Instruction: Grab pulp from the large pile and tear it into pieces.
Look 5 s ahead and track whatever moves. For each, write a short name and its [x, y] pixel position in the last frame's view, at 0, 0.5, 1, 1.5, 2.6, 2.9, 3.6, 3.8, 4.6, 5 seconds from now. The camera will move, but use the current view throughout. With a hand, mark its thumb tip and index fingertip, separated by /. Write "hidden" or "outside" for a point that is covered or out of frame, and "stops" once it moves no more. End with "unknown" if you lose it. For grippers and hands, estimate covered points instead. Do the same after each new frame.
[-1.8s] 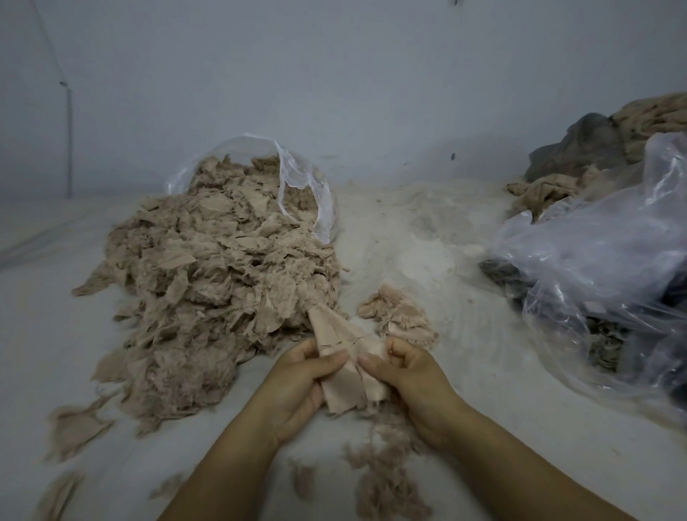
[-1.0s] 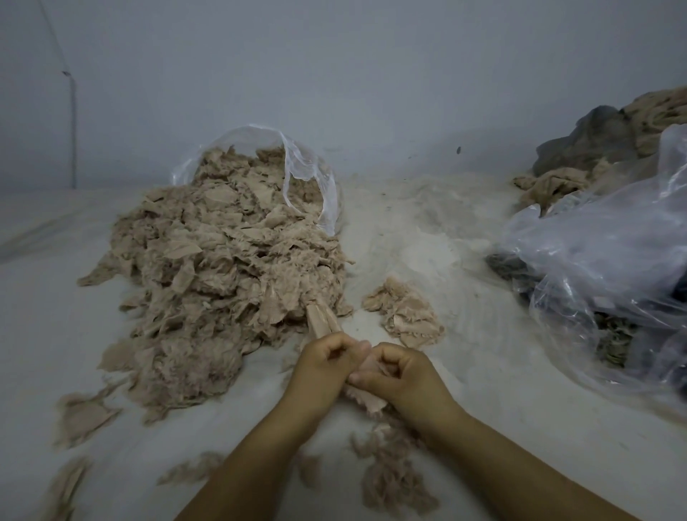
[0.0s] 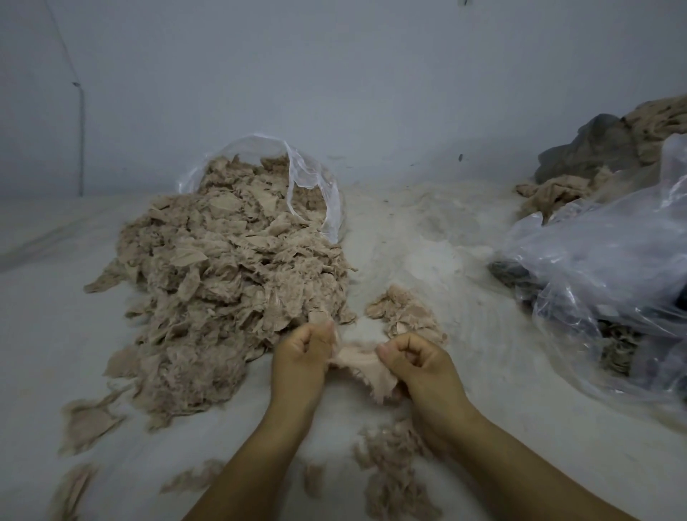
beige pulp sheet: [363, 365] [343, 354] [353, 363] [365, 368] [407, 354] [408, 336] stops
ragged beige pulp piece: hidden hidden hidden hidden [345, 346] [338, 350] [348, 377] [358, 374] [384, 356] [387, 390]
left hand: [326, 318]/[332, 349] [341, 342]/[341, 342] [300, 318]/[295, 326] [353, 339]/[368, 351] [332, 340]/[334, 338] [333, 354]/[311, 330] [344, 349]/[334, 333] [354, 355]/[353, 346] [327, 332]/[324, 306] [378, 353]/[377, 377]
right hand: [376, 345]/[382, 360] [355, 365]/[350, 365] [367, 363]/[375, 366] [371, 345]/[378, 363] [416, 333]/[416, 337] [402, 340]/[392, 338] [354, 376]/[383, 378] [374, 348]/[382, 361] [385, 353]/[382, 333] [369, 355]/[366, 356]

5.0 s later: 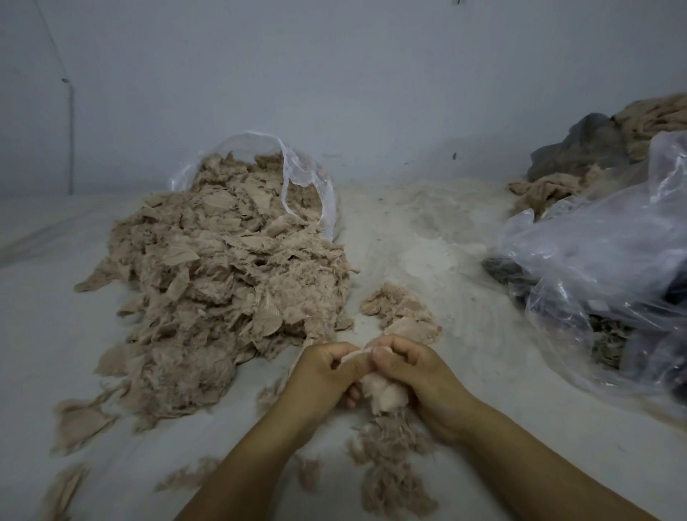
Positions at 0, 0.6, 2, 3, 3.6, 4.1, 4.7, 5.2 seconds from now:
ragged beige pulp piece: [382, 387] [371, 363] [408, 332] [410, 319] hidden hidden hidden hidden
small beige pulp piece: hidden hidden [320, 366] [371, 361] [370, 374] [383, 360] [389, 344] [430, 355]
beige pulp strip: hidden hidden hidden hidden hidden [325, 376] [342, 391] [346, 378]
left hand: [373, 350]/[372, 374] [361, 347]/[364, 363] [324, 363]/[297, 385] [319, 349]/[309, 344] [368, 357]/[365, 349] [330, 337]/[336, 354] [337, 362]/[341, 380] [339, 371]/[326, 349]
right hand: [364, 352]/[362, 353] [376, 343]/[378, 344] [400, 346]/[388, 351] [372, 344]/[374, 359] [369, 350]/[370, 346] [379, 336]/[377, 341] [397, 325]/[408, 337] [335, 374]/[372, 383]

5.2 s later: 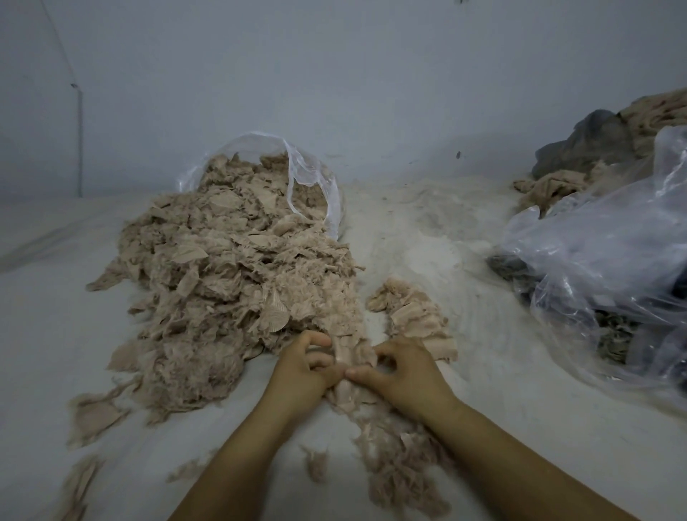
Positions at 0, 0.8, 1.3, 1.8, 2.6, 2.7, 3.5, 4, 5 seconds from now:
beige pulp strip: [352, 372] [367, 354] [373, 379] [348, 345] [346, 350] [355, 358] [428, 325] stops
crumpled beige pulp piece: hidden hidden hidden hidden hidden hidden [330, 361] [364, 373] [390, 378]
left hand: [346, 365]/[333, 344] [371, 356]/[369, 345] [363, 352]/[371, 363] [329, 338]/[340, 348] [334, 331]/[345, 341] [337, 332]/[349, 342] [335, 350]/[314, 330] [361, 354]/[353, 363] [310, 333]/[292, 306]
right hand: [342, 367]/[378, 376] [366, 344]/[370, 348] [365, 339]/[370, 352] [396, 310]/[391, 338] [344, 387]/[342, 369] [338, 400]/[338, 367] [411, 322]/[427, 302] [364, 360]/[368, 359] [373, 345]/[373, 351]

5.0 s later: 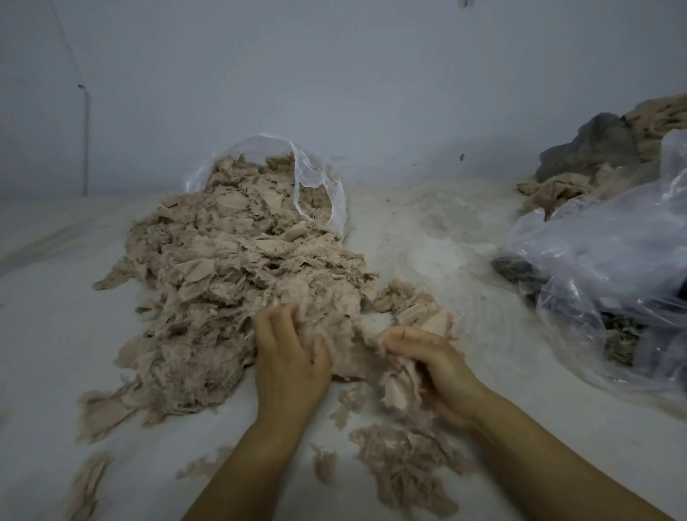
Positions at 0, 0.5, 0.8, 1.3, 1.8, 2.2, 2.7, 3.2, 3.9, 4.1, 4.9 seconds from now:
crumpled beige pulp piece: [397, 378] [371, 363] [371, 367] [340, 359] [361, 361] [411, 324] [422, 317] hidden hidden hidden hidden
small pile of pulp pieces: [416, 309] [416, 309] [416, 309] [416, 309] [416, 309] [416, 309] [416, 309] [441, 309] [452, 308] stops
thin beige pulp scrap: hidden hidden hidden hidden hidden hidden [351, 355] [348, 367] [336, 356] [360, 366] [378, 358]
left hand: [317, 333]/[299, 306] [330, 343]/[334, 352] [364, 335]/[352, 310] [317, 325]/[328, 343] [349, 332]/[356, 351] [340, 348]/[320, 335] [336, 347]/[344, 320] [329, 364]/[343, 327] [328, 370]/[343, 335] [321, 362]/[341, 337] [386, 353]/[380, 340]
right hand: [381, 346]/[380, 351] [384, 358]/[377, 358] [368, 355]/[368, 360] [363, 366]/[366, 373] [366, 350]/[375, 361] [411, 325]/[408, 327] [343, 365]/[350, 349] [410, 341]/[404, 325] [336, 361]/[357, 367] [367, 373]/[379, 382] [387, 345]/[393, 368]

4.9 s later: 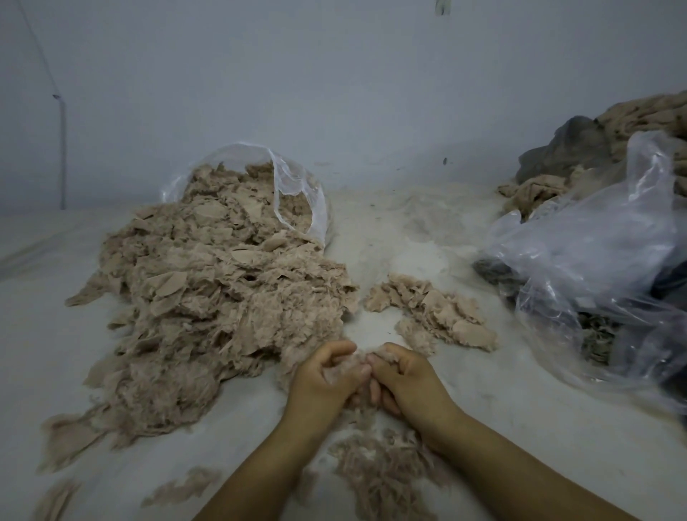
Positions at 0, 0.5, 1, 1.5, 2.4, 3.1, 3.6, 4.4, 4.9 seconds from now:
thin beige pulp scrap: [356, 367] [355, 382] [328, 376] [351, 375] [381, 341] [405, 329] [405, 329] [405, 329] hidden
frayed beige pulp piece: hidden hidden hidden hidden hidden [343, 362] [363, 372] [362, 387] [372, 378]
left hand: [365, 361]/[359, 348] [363, 371]/[365, 375] [318, 346]/[330, 358] [340, 353]/[349, 352] [320, 355]/[318, 334] [319, 366]/[337, 322] [341, 375]/[357, 381] [346, 369]/[347, 325] [353, 360]/[348, 328]
right hand: [366, 354]/[372, 377] [357, 362]/[360, 369] [373, 342]/[379, 383] [362, 364]/[370, 365] [393, 337]/[376, 321] [358, 360]/[354, 370] [364, 353]/[367, 366] [361, 356]/[361, 375] [375, 342]/[363, 345]

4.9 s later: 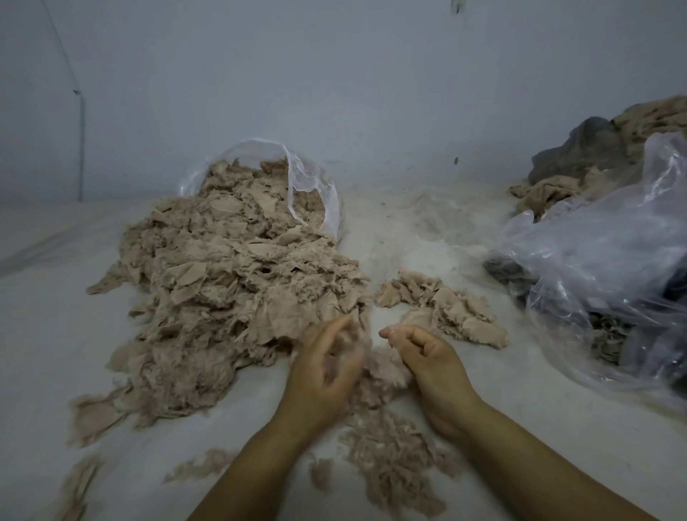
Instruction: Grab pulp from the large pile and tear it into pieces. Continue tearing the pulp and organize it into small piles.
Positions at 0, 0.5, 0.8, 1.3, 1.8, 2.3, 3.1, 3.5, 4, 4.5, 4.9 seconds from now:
frayed beige pulp piece: [384, 367] [368, 369] [381, 377] [378, 382] [384, 368] [412, 334] [422, 335] hidden hidden hidden hidden
beige pulp clump: hidden hidden hidden hidden hidden [349, 377] [377, 386] [368, 375] [373, 359] [373, 363] [351, 375]
left hand: [366, 350]/[361, 320] [350, 347]/[362, 352] [380, 367]/[376, 380] [359, 353]/[365, 369] [342, 335]/[347, 343] [344, 335]/[344, 351] [353, 369]/[378, 340] [346, 354]/[337, 376] [366, 354]/[365, 355] [365, 348]/[363, 374] [345, 330]/[362, 365]
right hand: [387, 335]/[375, 337] [377, 352]/[377, 357] [376, 346]/[372, 359] [367, 365]/[366, 357] [379, 342]/[381, 353] [419, 319]/[418, 321] [367, 352]/[364, 373] [396, 331]/[404, 346] [382, 345]/[376, 347] [390, 331]/[401, 343] [393, 333]/[393, 342]

